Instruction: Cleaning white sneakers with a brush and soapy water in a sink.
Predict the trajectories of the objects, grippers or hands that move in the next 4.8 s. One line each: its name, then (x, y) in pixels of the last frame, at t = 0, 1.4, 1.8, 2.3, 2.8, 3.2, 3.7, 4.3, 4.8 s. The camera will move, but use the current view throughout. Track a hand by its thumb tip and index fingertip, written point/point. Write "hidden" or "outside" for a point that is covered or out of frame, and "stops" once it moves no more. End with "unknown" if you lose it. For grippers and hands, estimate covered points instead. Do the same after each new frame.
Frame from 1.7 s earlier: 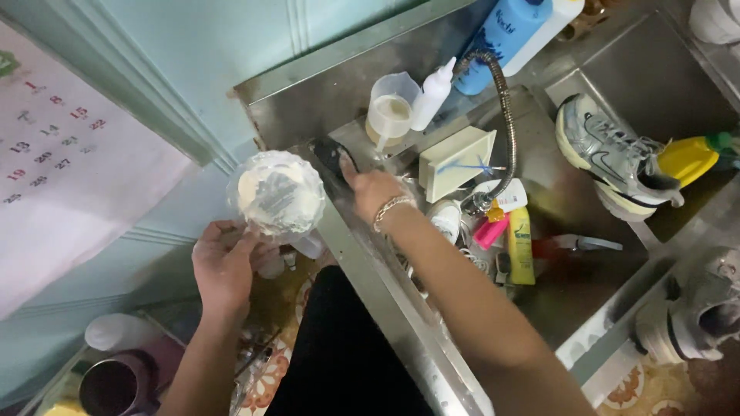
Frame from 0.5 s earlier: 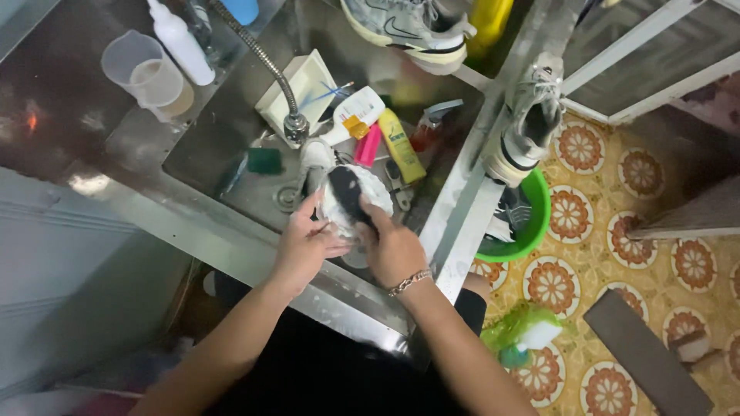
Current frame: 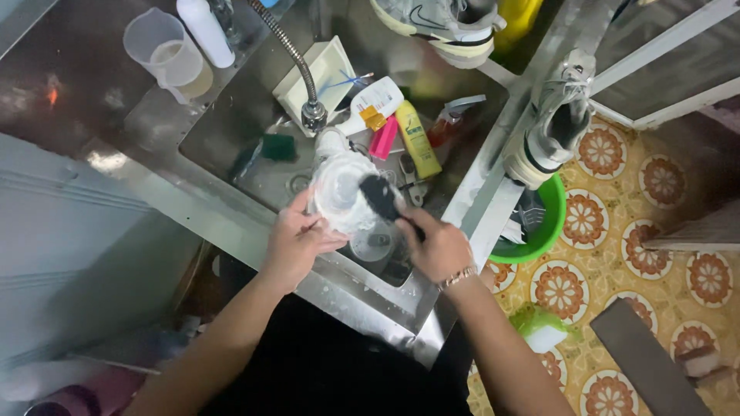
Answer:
clear bowl of white cleaning paste: (346, 192) (291, 177) stops
black scrub brush: (385, 202) (382, 176) (351, 172) (399, 152) (440, 171) (471, 221) (468, 217) (438, 243) (445, 246)
white sneaker with maroon swoosh: (331, 148) (331, 148) (325, 184) (349, 181) (382, 153) (386, 138) (402, 149) (417, 195) (423, 210)
left hand: (324, 222)/(325, 186) (177, 168)/(86, 164) (262, 203)/(260, 194) (295, 185)/(286, 167) (365, 167)/(388, 176) (374, 167)/(370, 140) (388, 183)/(372, 128) (399, 197)/(411, 211) (404, 207)/(410, 216)
right hand: (400, 225)/(402, 210) (354, 211)/(363, 213) (337, 205)/(353, 192) (377, 186)/(391, 175) (420, 203)/(435, 201) (471, 248)/(481, 228) (466, 254)/(482, 233) (429, 258)/(444, 238) (444, 254)/(447, 239)

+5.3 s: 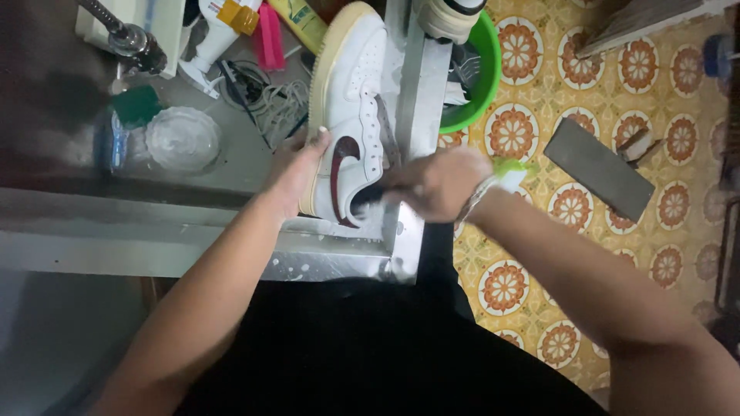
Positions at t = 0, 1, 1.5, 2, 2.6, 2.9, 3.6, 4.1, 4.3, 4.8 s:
black scrub brush: (372, 196) (368, 219) (373, 218) (380, 196) (371, 202) (370, 203) (374, 208) (383, 195) (382, 238) (366, 202)
white sneaker with maroon swoosh: (349, 118) (347, 143) (352, 139) (350, 137) (350, 137) (349, 138) (354, 131) (356, 125) (367, 131) (350, 110)
left hand: (326, 132)/(333, 130) (327, 151)/(333, 135) (331, 139)/(336, 141) (327, 141)/(331, 143) (324, 137)/(331, 148) (322, 138)/(333, 144) (326, 136)/(336, 144) (328, 133)/(334, 139) (343, 146)/(341, 134) (323, 126)/(330, 127)
right hand: (385, 206)/(377, 188) (375, 221)/(380, 220) (376, 226)/(378, 205) (390, 194)/(393, 170) (395, 196)/(393, 172) (387, 201)/(391, 178) (381, 223)/(374, 198) (399, 200)/(399, 178) (386, 241)/(388, 240) (377, 195)/(382, 209)

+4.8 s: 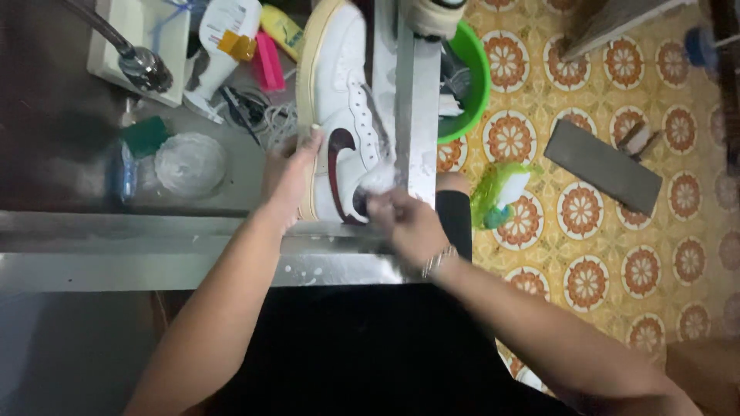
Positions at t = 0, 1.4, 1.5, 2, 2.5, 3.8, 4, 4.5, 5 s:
black scrub brush: (364, 201) hidden hidden (324, 186) (258, 253) (259, 300) (225, 308) (261, 287) (226, 300)
white sneaker with maroon swoosh: (342, 116) (242, 226) (248, 245) (263, 284) (245, 259) (281, 262) (274, 276) (274, 269) (272, 267)
left hand: (319, 133)/(325, 136) (192, 242)/(230, 226) (193, 251)/(230, 232) (216, 255)/(269, 258) (176, 286)/(180, 245) (252, 315)/(200, 260) (245, 326)/(204, 273) (250, 322)/(213, 272) (247, 321)/(209, 267)
right hand: (374, 194)/(380, 208) (300, 186)/(300, 177) (301, 195)/(306, 187) (378, 181)/(363, 165) (298, 254)/(288, 239) (302, 305)/(290, 285) (272, 311)/(256, 290) (299, 297)/(276, 280) (272, 305)/(258, 287)

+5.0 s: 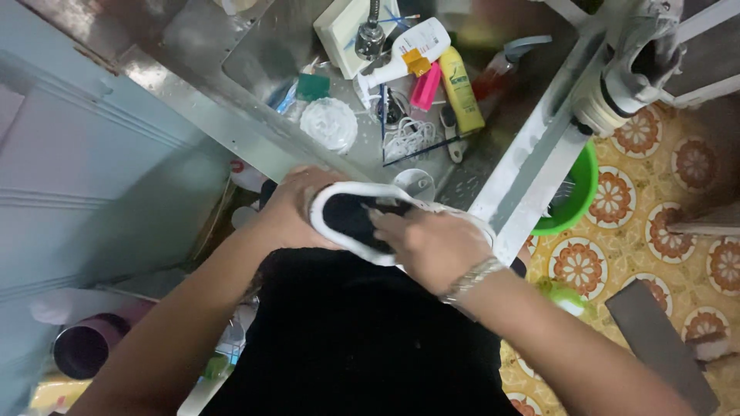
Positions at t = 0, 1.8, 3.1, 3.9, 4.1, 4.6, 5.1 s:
black scrub brush: (358, 216) (357, 182) (363, 206) (353, 206) (384, 211) (364, 204) (357, 208)
white sneaker with maroon swoosh: (391, 220) (372, 188) (377, 211) (376, 210) (383, 211) (381, 208) (375, 212)
left hand: (347, 246)/(352, 189) (329, 212)/(327, 160) (340, 232)/(340, 186) stops
right hand: (388, 240)/(382, 224) (624, 391)/(633, 387) (413, 234)/(384, 192) (401, 228)/(375, 189) (428, 236)/(391, 195) (420, 238)/(387, 193) (419, 232)/(384, 190)

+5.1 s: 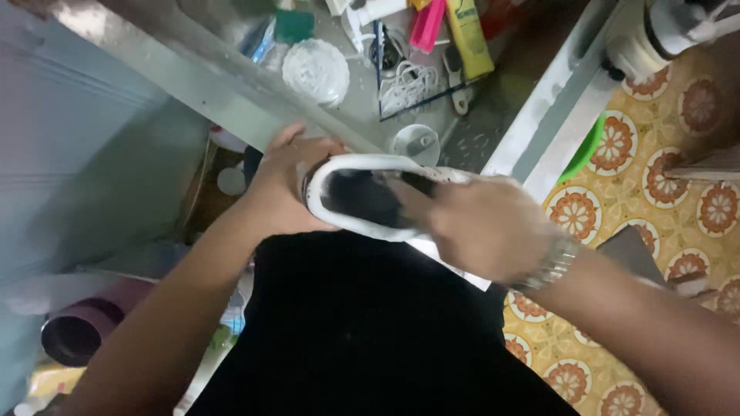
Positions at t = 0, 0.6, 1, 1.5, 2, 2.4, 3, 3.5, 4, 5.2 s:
black scrub brush: (372, 196) (397, 203) (389, 198) (362, 192) (396, 196) (380, 191) (387, 184) (389, 186) (357, 188) (383, 202)
right hand: (450, 224)/(404, 172) (448, 247)/(412, 183) (448, 226)/(425, 195) (438, 226)/(394, 180) (450, 229)/(408, 171) (433, 221)/(395, 176) (446, 223)/(408, 171) (441, 228)/(397, 169) (426, 223)/(386, 179) (459, 226)/(440, 205)

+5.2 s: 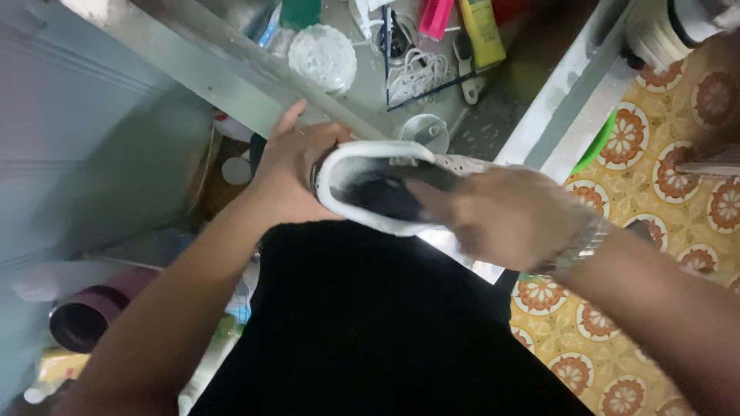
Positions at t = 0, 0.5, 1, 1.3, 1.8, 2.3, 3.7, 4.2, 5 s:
black scrub brush: (388, 196) (424, 199) (380, 192) (414, 202) (369, 181) (400, 193) (378, 187) (423, 192) (481, 183)
white sneaker with maroon swoosh: (399, 187) (403, 187) (397, 189) (401, 191) (396, 184) (403, 188) (401, 190) (410, 189) (410, 176)
right hand: (467, 220)/(447, 199) (479, 225)/(439, 182) (454, 227)/(414, 188) (472, 229)/(448, 195) (440, 220)/(423, 197) (460, 231)/(412, 170) (449, 240)/(436, 199) (483, 231)/(441, 174) (549, 206)/(523, 168)

